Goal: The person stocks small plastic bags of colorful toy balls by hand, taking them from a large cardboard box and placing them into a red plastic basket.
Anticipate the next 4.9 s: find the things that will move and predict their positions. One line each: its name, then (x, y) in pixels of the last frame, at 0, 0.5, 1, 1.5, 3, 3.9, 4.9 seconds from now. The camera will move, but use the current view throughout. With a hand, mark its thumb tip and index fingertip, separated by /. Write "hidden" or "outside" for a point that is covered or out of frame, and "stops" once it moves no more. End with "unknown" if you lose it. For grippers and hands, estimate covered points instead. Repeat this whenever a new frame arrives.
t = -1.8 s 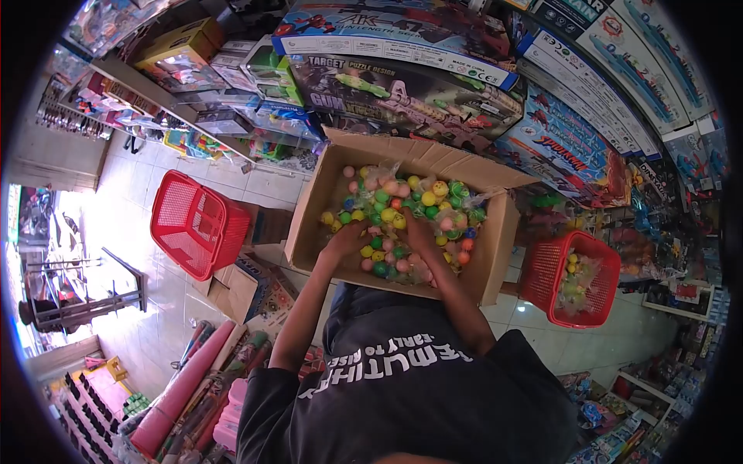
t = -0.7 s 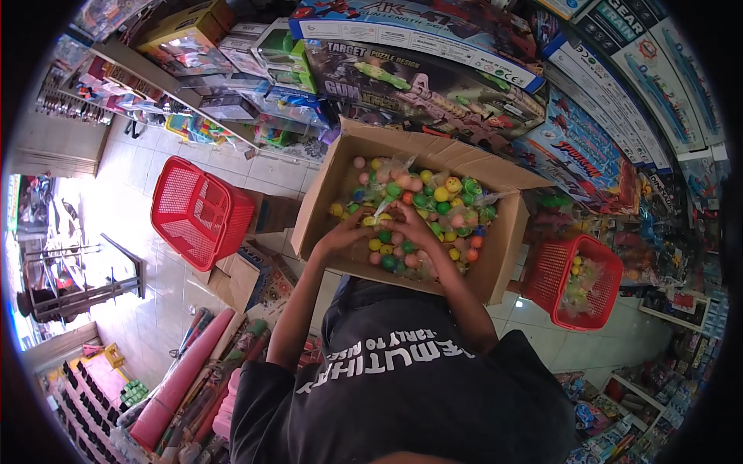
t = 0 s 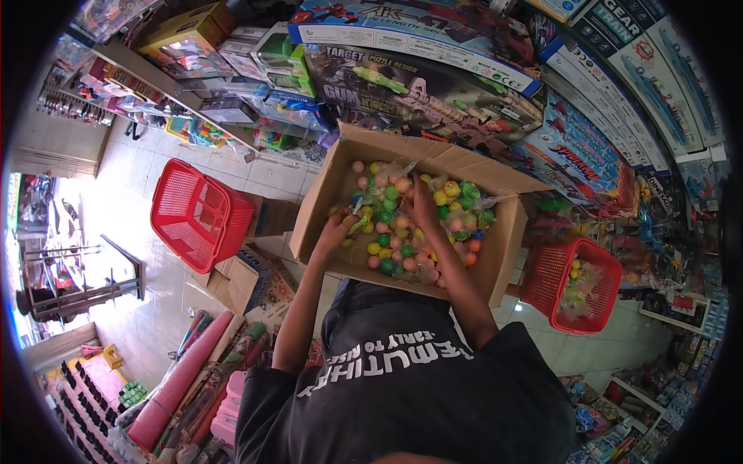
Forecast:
bag of yellow and green balls: (361, 218) (360, 220) (361, 222) (386, 257) (561, 357) (590, 270) (587, 262)
bag of pink balls: (402, 184) (400, 194) (411, 235) (408, 280) (554, 372) (602, 295) (570, 274)
left hand: (358, 215)/(355, 216) (357, 216)/(356, 215) (360, 217)/(361, 208) (397, 273)/(396, 235) (554, 365)/(563, 345) (587, 275)/(588, 262) (579, 267)/(585, 254)
right hand: (405, 198)/(414, 173) (401, 203)/(406, 182) (402, 243)/(400, 232) (400, 289)/(409, 281) (547, 379)/(561, 365) (598, 298)/(602, 291) (564, 284)/(570, 270)

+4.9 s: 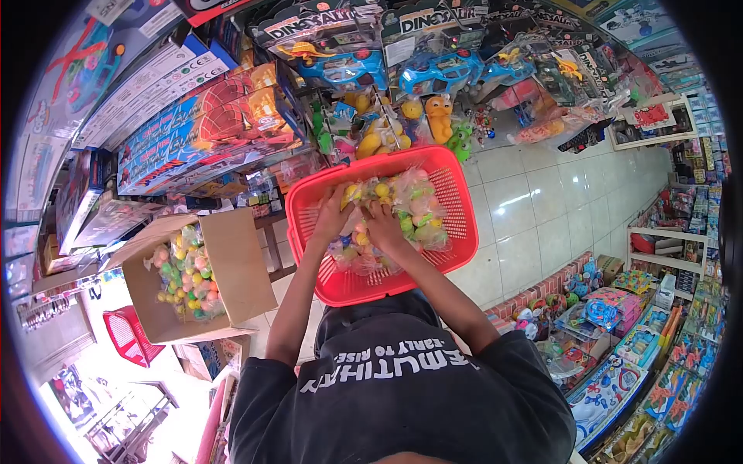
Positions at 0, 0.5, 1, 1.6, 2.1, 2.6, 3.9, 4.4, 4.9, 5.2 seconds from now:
bag of yellow and green balls: (352, 194) (364, 192) (357, 198) (353, 196) (348, 214) (348, 214) hidden hidden hidden hidden
left hand: (353, 203)/(349, 183) (358, 206)/(359, 185) (355, 210)/(360, 190) (359, 212)/(348, 197) (355, 229)/(352, 215) (368, 323)/(369, 317) (289, 375)/(291, 371) (201, 368)/(203, 363) (172, 309)/(172, 302) (194, 300)/(197, 291)
right hand: (370, 229)/(366, 208) (371, 233)/(368, 207) (367, 248)/(364, 214) (365, 245)/(366, 214) (394, 257)/(394, 239) (410, 302)/(411, 304) (286, 347)/(289, 343) (204, 364)/(207, 363) (228, 288)/(227, 276) (229, 276)/(227, 267)

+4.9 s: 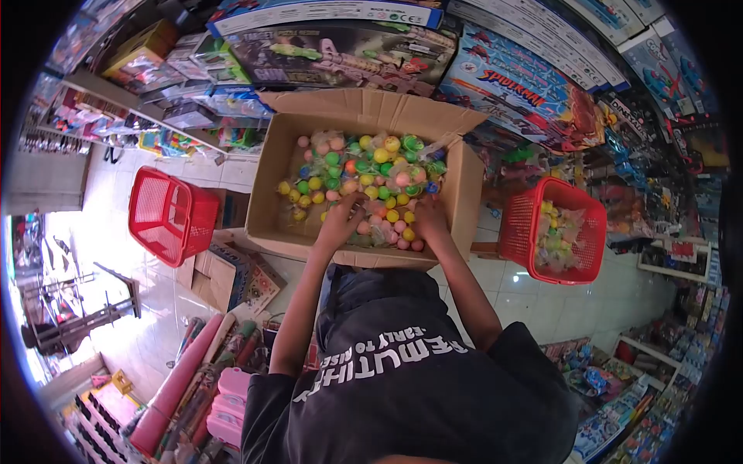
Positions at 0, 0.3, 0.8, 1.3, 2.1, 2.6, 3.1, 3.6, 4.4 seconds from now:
bag with orange balls: hidden hidden hidden (402, 213) (365, 187) (365, 185) (337, 194) (335, 200) (346, 202)
left hand: (363, 208)/(365, 199) (381, 213)/(379, 206) (378, 214)/(377, 206) (380, 214)/(380, 205) (365, 197)/(367, 179) (360, 186)/(362, 184) (330, 192)/(331, 191) (329, 190)/(332, 193) (338, 186)/(344, 189)
right hand: (417, 221)/(420, 209) (419, 210)/(421, 200) (418, 213)/(420, 208) (405, 217)/(411, 209) (383, 195)/(385, 179) (371, 197)/(368, 179) (376, 232)/(381, 221) (370, 234)/(381, 223) (380, 229)/(386, 225)

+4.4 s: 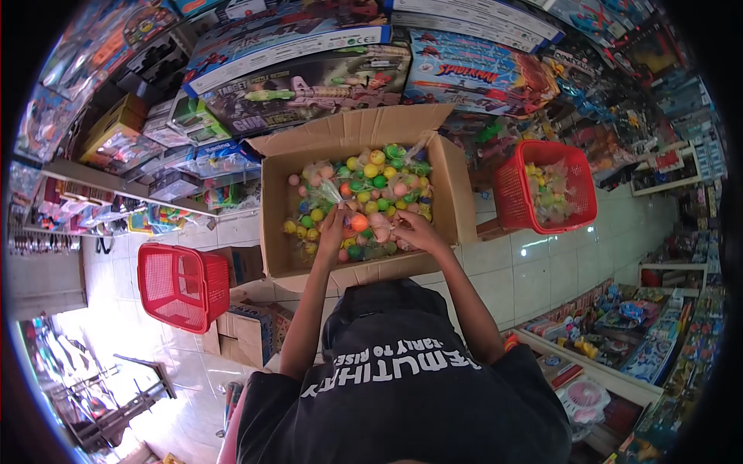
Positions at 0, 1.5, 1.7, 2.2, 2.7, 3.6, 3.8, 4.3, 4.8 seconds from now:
bag with orange balls: (355, 219) (546, 254) (542, 241) (544, 190) (544, 172) (531, 200) (526, 208) stops
bag of pale pink balls: (383, 227) (556, 256) (561, 249) (564, 201) (525, 217) (530, 217) (527, 220) (522, 222) (531, 217)
left hand: (343, 207)/(349, 209) (552, 240)/(547, 247) (544, 227)/(540, 233) (545, 178)/(539, 176) (548, 176)/(538, 165) (527, 203)/(525, 191) (523, 212)/(521, 200) stops
right hand: (393, 234)/(397, 229) (554, 262)/(556, 252) (565, 257)/(567, 251) (569, 211)/(570, 206) (529, 220)/(525, 213) (541, 230)/(532, 229) (536, 231)/(528, 230) (529, 232)/(519, 226) (538, 222)/(533, 217)

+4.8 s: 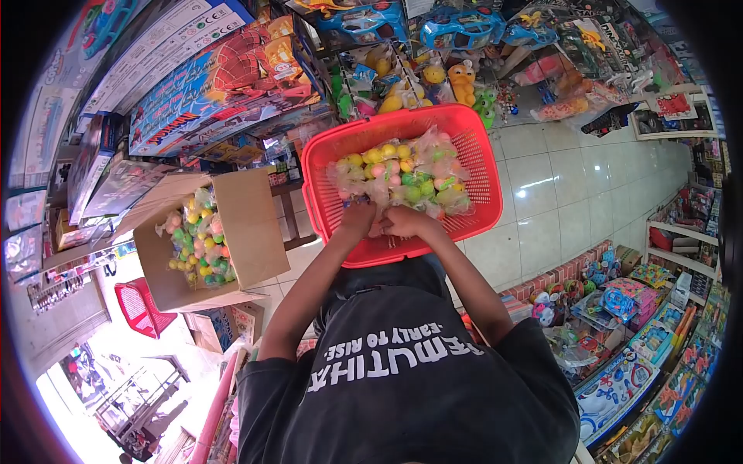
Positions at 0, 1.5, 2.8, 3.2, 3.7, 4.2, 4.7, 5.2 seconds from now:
left hand: (367, 220)/(368, 207) (356, 238)/(363, 226) (334, 321)/(333, 317) (293, 335)/(295, 332) (223, 341)/(224, 336) (160, 308)/(158, 301) (183, 281)/(184, 277) (196, 288)/(198, 280)
right hand: (388, 233)/(387, 224) (385, 234)/(379, 218) (388, 280)/(390, 278) (313, 313)/(316, 309) (228, 335)/(230, 332) (189, 282)/(191, 279) (192, 278)/(189, 264) (193, 277)/(192, 262)

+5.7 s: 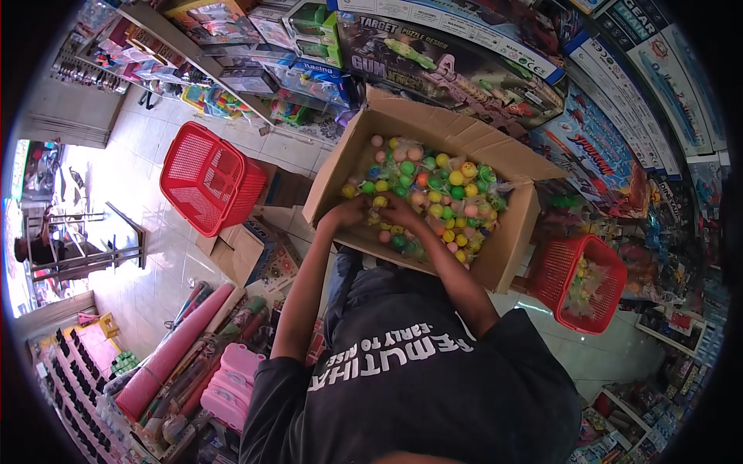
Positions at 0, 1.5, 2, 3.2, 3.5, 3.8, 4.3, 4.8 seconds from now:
bag of yellow balls: (371, 211) (326, 201) (340, 207) (496, 314) (519, 346) (526, 348) (561, 307) (578, 256)
bag of bright yellow balls: hidden (359, 195) (382, 216) (502, 324) (522, 355) (527, 364) (568, 344) (583, 280)
left hand: (367, 214)/(371, 205) (310, 188)/(322, 185) (318, 190)/(335, 186) (501, 326)/(504, 311) (519, 353)/(526, 341) (527, 356)/(532, 346) (568, 307)/(566, 297) (584, 252)/(583, 247)
right hand: (375, 210)/(377, 199) (362, 203)/(361, 191) (387, 223)/(393, 225) (497, 334)/(502, 331) (518, 363)/(519, 363) (523, 371)/(523, 372) (566, 351)/(569, 349) (586, 287)/(588, 284)

